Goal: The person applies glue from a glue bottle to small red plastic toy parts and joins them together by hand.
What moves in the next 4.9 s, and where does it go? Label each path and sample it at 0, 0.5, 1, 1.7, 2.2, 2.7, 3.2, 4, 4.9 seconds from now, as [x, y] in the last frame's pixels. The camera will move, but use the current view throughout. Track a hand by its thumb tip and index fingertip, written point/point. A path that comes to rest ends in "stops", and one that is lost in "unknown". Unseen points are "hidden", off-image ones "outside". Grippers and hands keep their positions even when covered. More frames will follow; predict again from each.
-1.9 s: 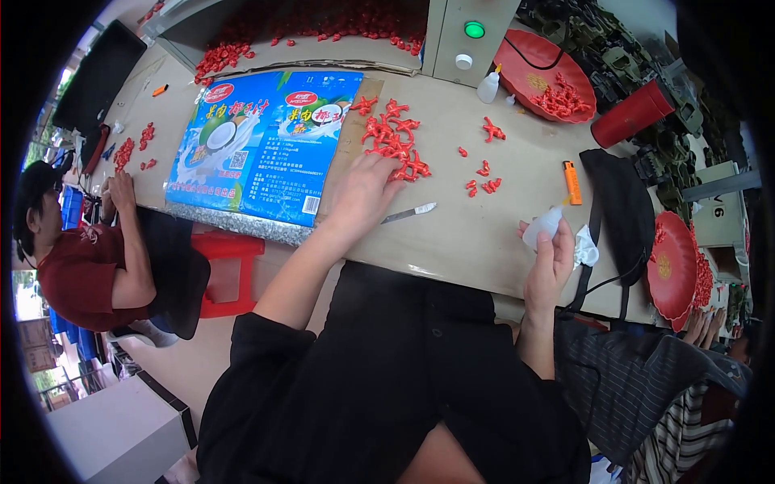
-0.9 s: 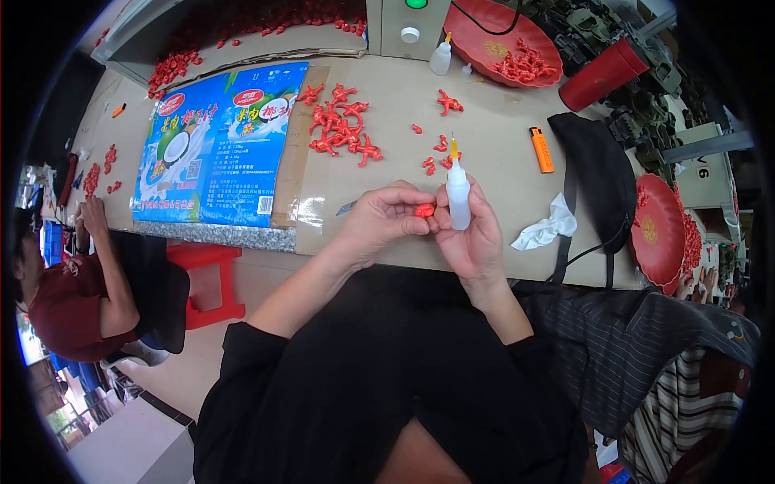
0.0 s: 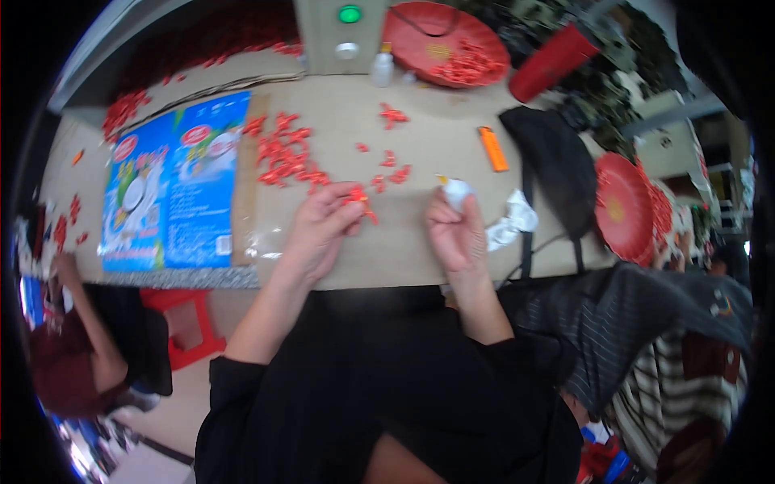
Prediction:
white glue bottle with yellow nozzle: [457, 192] [445, 201] [444, 198] [441, 197] [429, 200] [423, 220] [417, 227] stops
red plastic toy figure: [361, 201] [357, 208] [369, 147] [362, 176] [354, 209] [352, 216] [352, 217] [353, 218] hidden
left hand: [354, 207]/[356, 189] [361, 217]/[365, 194] [378, 157]/[370, 142] [370, 190]/[364, 169] [361, 222]/[359, 202] [363, 225]/[354, 208] stops
right hand: [470, 197]/[453, 184] [461, 199]/[446, 189] [459, 194]/[444, 186] [453, 201]/[446, 187] [444, 200]/[436, 188] [419, 226]/[429, 205] [405, 237]/[424, 213] stops

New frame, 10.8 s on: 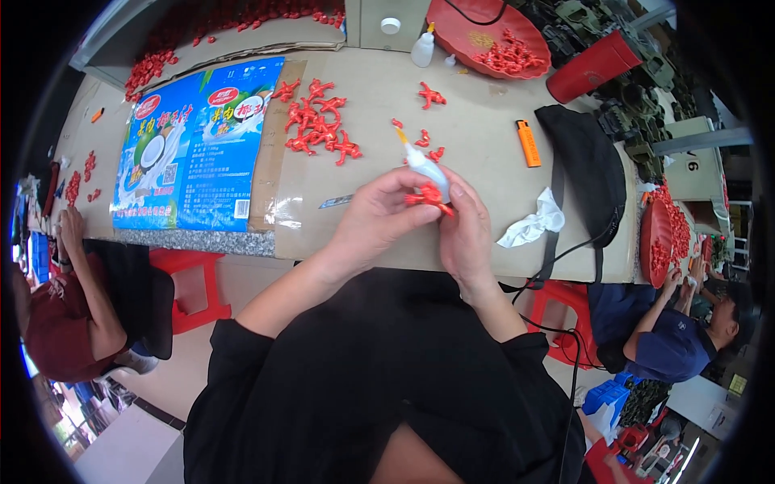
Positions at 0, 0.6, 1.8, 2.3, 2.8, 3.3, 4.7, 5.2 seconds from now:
white glue bottle with yellow nozzle: [427, 172] [290, 275] [280, 301] [282, 299] [284, 296] [283, 298] [285, 358] [401, 220]
red plastic toy figure: [430, 198] [300, 299] [292, 314] [294, 312] [297, 310] [295, 312] [285, 390] [392, 258]
orange lighter: [528, 144] [527, 128] [279, 263] [282, 261] [287, 260] [288, 257] [498, 163] [498, 163]
left hand: [434, 216]/[436, 193] [308, 309]/[304, 291] [297, 319]/[294, 311] [300, 316]/[296, 307] [303, 316]/[300, 307] [301, 316]/[297, 306] [285, 388]/[284, 379] [397, 277]/[399, 256]
right hand: [461, 185]/[439, 168] [526, 134]/[540, 128] [268, 269]/[288, 259] [271, 265]/[285, 254] [273, 264]/[288, 254] [274, 263]/[288, 253] [519, 155]/[525, 149] [424, 234]/[390, 213]

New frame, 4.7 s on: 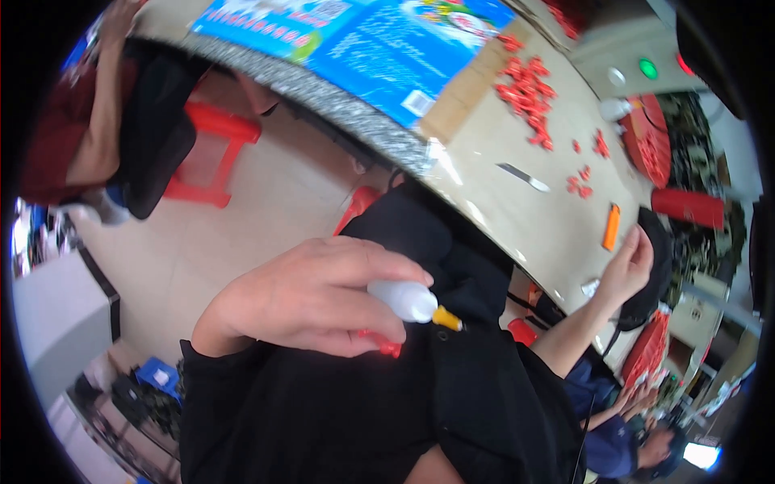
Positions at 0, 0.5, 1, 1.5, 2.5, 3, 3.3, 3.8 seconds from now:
white glue bottle with yellow nozzle: [406, 301] [575, 227] [603, 244] [627, 343] [583, 234] stops
red plastic toy figure: [383, 344] [558, 254] [550, 203] [531, 197] [528, 191] stops
left hand: [379, 341]/[393, 329] [552, 272]/[564, 255] [552, 218]/[554, 199] [534, 211]/[538, 185] stops
right hand: [636, 232]/[636, 229] [585, 250]/[555, 212] [620, 250]/[601, 232] [651, 320]/[613, 325] [591, 235]/[586, 222] [578, 239]/[586, 230] stops

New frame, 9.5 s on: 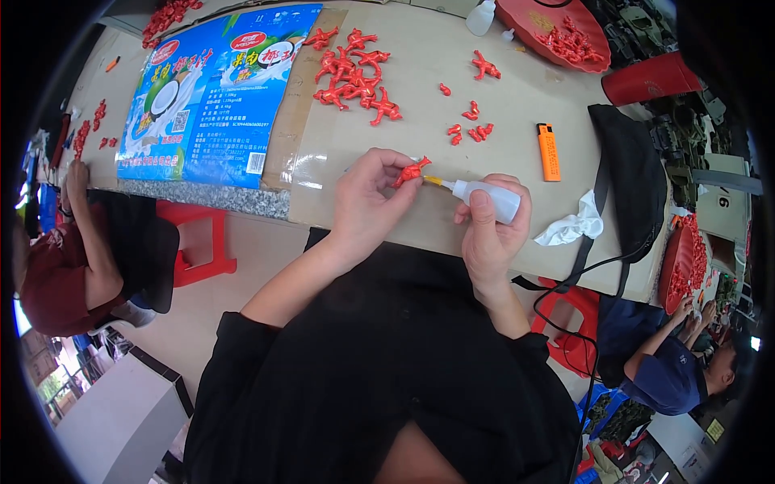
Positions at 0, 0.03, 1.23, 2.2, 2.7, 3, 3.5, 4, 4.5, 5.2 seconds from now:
white glue bottle with yellow nozzle: [487, 200] [487, 199] [504, 183] [490, 203] [484, 205] [483, 204] [482, 205] [482, 205] [483, 207] [521, 169]
left hand: [418, 180]/[408, 166] [418, 180]/[408, 166] [404, 173]/[421, 159] [404, 170]/[435, 148] unknown
right hand: [480, 196]/[491, 186] [480, 196]/[490, 186] [517, 186]/[508, 172] [486, 205]/[497, 189] [473, 208]/[492, 191] [470, 207]/[490, 190] [468, 207]/[488, 191] [468, 206]/[489, 192] [463, 208]/[492, 195] [527, 176]/[525, 162]

